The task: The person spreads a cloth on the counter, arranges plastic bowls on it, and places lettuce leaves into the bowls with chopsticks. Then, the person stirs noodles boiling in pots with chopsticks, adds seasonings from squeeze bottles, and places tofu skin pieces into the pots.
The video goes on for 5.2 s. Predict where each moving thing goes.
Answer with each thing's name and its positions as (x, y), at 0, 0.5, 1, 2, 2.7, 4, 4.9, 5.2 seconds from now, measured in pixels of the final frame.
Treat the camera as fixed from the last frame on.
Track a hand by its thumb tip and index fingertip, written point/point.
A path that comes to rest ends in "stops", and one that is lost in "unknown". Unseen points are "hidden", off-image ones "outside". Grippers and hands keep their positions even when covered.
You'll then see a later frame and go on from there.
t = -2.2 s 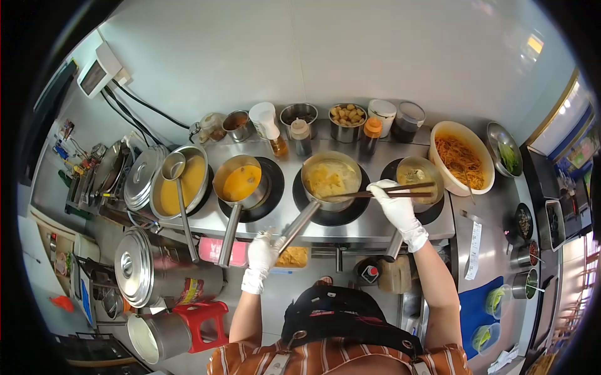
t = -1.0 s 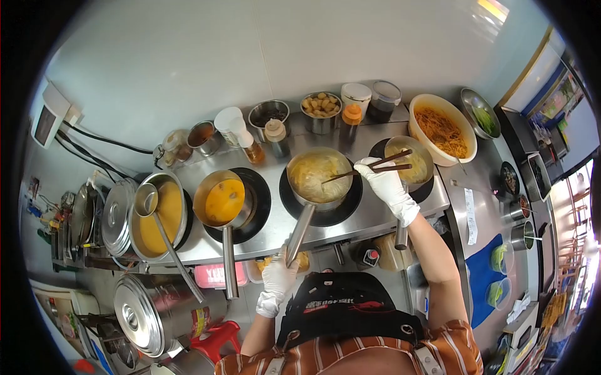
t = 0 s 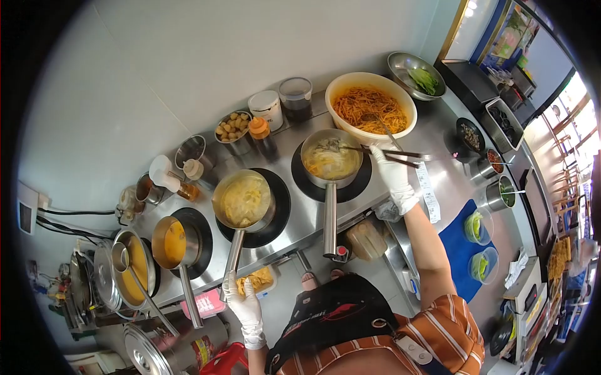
long dark wooden chopsticks: (383, 155) (398, 163) (394, 165) (394, 162) (390, 157) (285, 197) (331, 204) (340, 194)
left hand: (246, 282)/(232, 272) (258, 284)/(244, 275) (263, 290)/(249, 282) (264, 292)/(251, 284) (262, 297)/(248, 290) (247, 318)/(231, 314) (264, 315)/(255, 311) (268, 312)/(260, 309)
right hand: (372, 149)/(374, 150) (392, 160)/(393, 160) (385, 165)/(385, 164) (383, 160)/(385, 160) (386, 156)/(387, 154) (276, 200)/(275, 198) (369, 197)/(356, 198) (383, 192)/(369, 195)

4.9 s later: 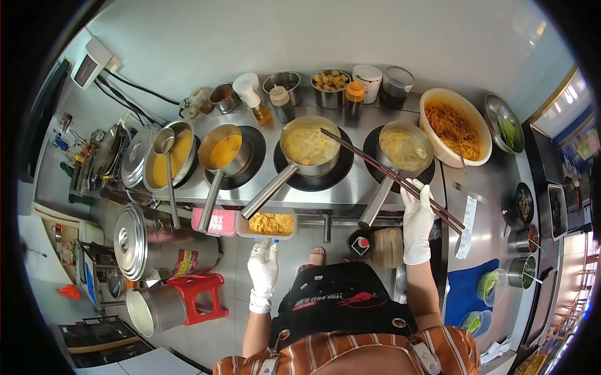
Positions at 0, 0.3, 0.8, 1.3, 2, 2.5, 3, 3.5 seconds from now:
long dark wooden chopsticks: (394, 176) (404, 175) (419, 178) (412, 191) (404, 216) (411, 198) (382, 187) (241, 231)
left hand: (274, 247)/(268, 240) (280, 246)/(275, 240) (257, 211)/(244, 198) (266, 221)/(255, 209) (303, 245)/(306, 241) (277, 293)/(275, 291) (281, 286)/(281, 287) (256, 236)/(261, 221)
right hand: (428, 187)/(418, 183) (440, 193)/(427, 190) (453, 205)/(441, 200) (439, 220)/(429, 214) (436, 248)/(425, 244) (446, 229)/(439, 228) (426, 217)/(417, 214) (292, 216)/(279, 217)

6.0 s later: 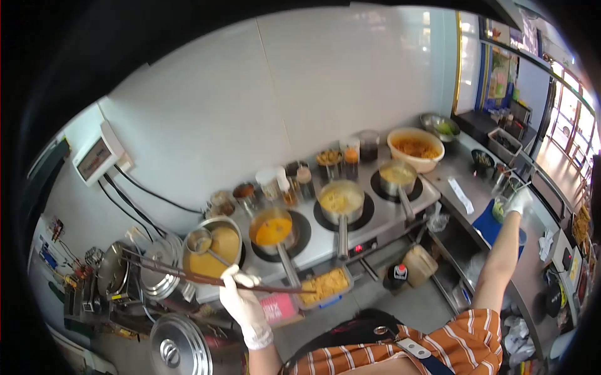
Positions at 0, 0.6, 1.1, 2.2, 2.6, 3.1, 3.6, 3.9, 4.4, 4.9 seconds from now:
long dark wooden chopsticks: (214, 281) (238, 254) (258, 244) (263, 218) (268, 219) (291, 198) (300, 188) (283, 205) (265, 232) (276, 219)
dark sauce squeeze bottle with whitish cap: (305, 183) (305, 183) (303, 179) (369, 187) (371, 186) (407, 168) (421, 169) (376, 154) (305, 180) (307, 180)
left hand: (225, 276)/(236, 268) (245, 250)/(253, 246) (264, 240)/(270, 240) (273, 217)/(280, 216) (276, 217)/(283, 217) (297, 197)/(302, 199) (306, 187)/(311, 190) (291, 204)/(298, 205) (271, 228)/(277, 230) (275, 214)/(279, 217)
right hand: (524, 186)/(519, 181) (306, 188)/(318, 173) (296, 179)/(305, 171) (375, 186)/(369, 177) (376, 186)/(372, 176) (409, 171)/(409, 161) (421, 172)/(424, 164) (371, 155)/(371, 144) (302, 181)/(305, 171) (345, 165)/(344, 164)

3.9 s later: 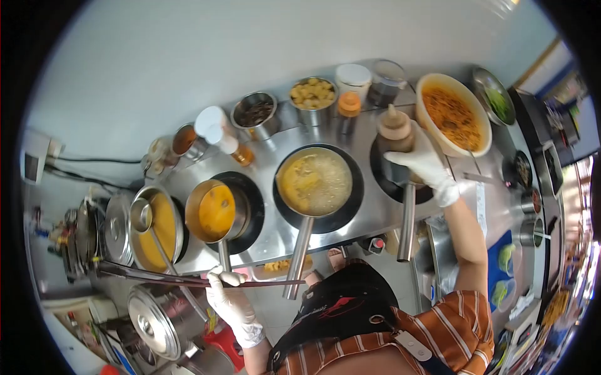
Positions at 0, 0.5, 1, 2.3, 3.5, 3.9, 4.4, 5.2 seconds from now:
long dark wooden chopsticks: (195, 281) (180, 325) (189, 309) (424, 297) (310, 347) (241, 358) (204, 322) (207, 320)
dark sauce squeeze bottle with whitish cap: (395, 142) (266, 136) stops
red sauce squeeze bottle with orange cap: (347, 112) (347, 112) (347, 112) (347, 112) (347, 112) (348, 112) (352, 136) (387, 161)
left hand: (207, 276)/(220, 269) (186, 317)/(196, 308) (185, 306)/(194, 295) (427, 289)/(423, 275) (320, 335)/(328, 321) (241, 351)/(246, 340) (209, 316)/(218, 307) (216, 314)/(225, 305)
right hand: (386, 157)/(393, 122) (255, 145)/(265, 124) (320, 186)/(321, 173) (492, 239)/(493, 238) (411, 187)/(417, 169) (336, 121)/(361, 103) (351, 148)/(355, 122) (375, 163)/(371, 157)

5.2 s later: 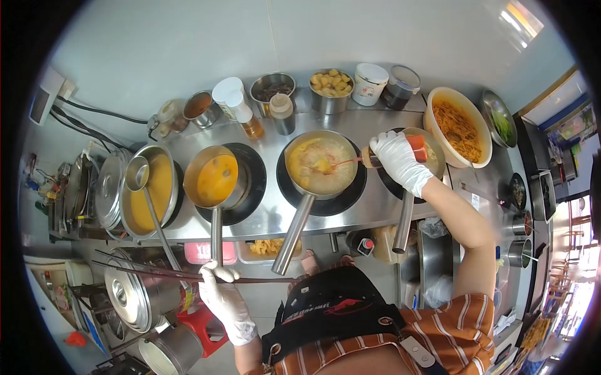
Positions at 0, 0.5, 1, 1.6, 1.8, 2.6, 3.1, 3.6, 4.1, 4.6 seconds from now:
long dark wooden chopsticks: (192, 277) (215, 265) (262, 258) (254, 258) (244, 271) (381, 282) (367, 309) (363, 311) (364, 303) (360, 299)
red sauce squeeze bottle with orange cap: (394, 152) (428, 156) (476, 170) (448, 145) (391, 115) (364, 115) stops
left hand: (203, 271)/(214, 263) (226, 261)/(240, 254) (272, 252)/(283, 247) (267, 251)/(279, 246) (259, 264)/(272, 256) (385, 286)/(398, 276) (275, 242)/(255, 237) (257, 237)/(254, 239) (258, 246)/(253, 244) (253, 260)/(249, 253)
right hand: (384, 151)/(381, 145) (427, 165)/(430, 144) (469, 162)/(470, 158) (444, 147)/(451, 128) (386, 117)/(397, 99) (432, 302)/(417, 291) (397, 322)/(388, 320) (386, 322)/(380, 320) (387, 308)/(382, 308) (382, 300)/(378, 299)

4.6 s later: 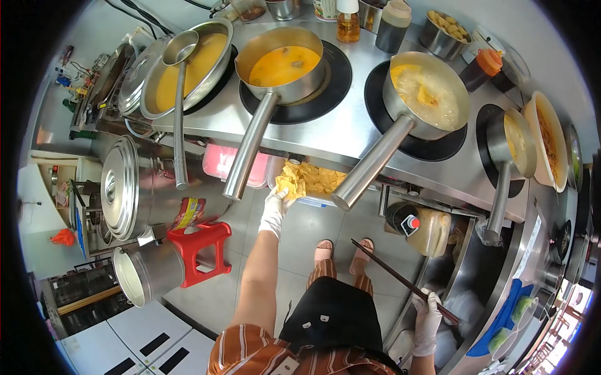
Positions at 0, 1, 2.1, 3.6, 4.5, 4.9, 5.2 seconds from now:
long dark wooden chopsticks: (408, 284) (423, 283) (403, 289) (406, 286) (553, 300) (571, 232) (564, 208)
handful of yellow tofu skin pieces: (290, 183) (387, 101) (426, 93) stops
left hand: (286, 189)/(283, 180) (427, 108)/(407, 77) (308, 178)/(319, 167) (303, 184)/(303, 180) (535, 153)/(539, 136) (561, 155)/(560, 145) (545, 216)/(549, 204)
right hand: (434, 294)/(428, 292) (448, 295)/(440, 291) (421, 301)/(415, 298) (425, 299)/(418, 296) (551, 324)/(550, 318) (569, 236)/(571, 232) (563, 208)/(563, 205)

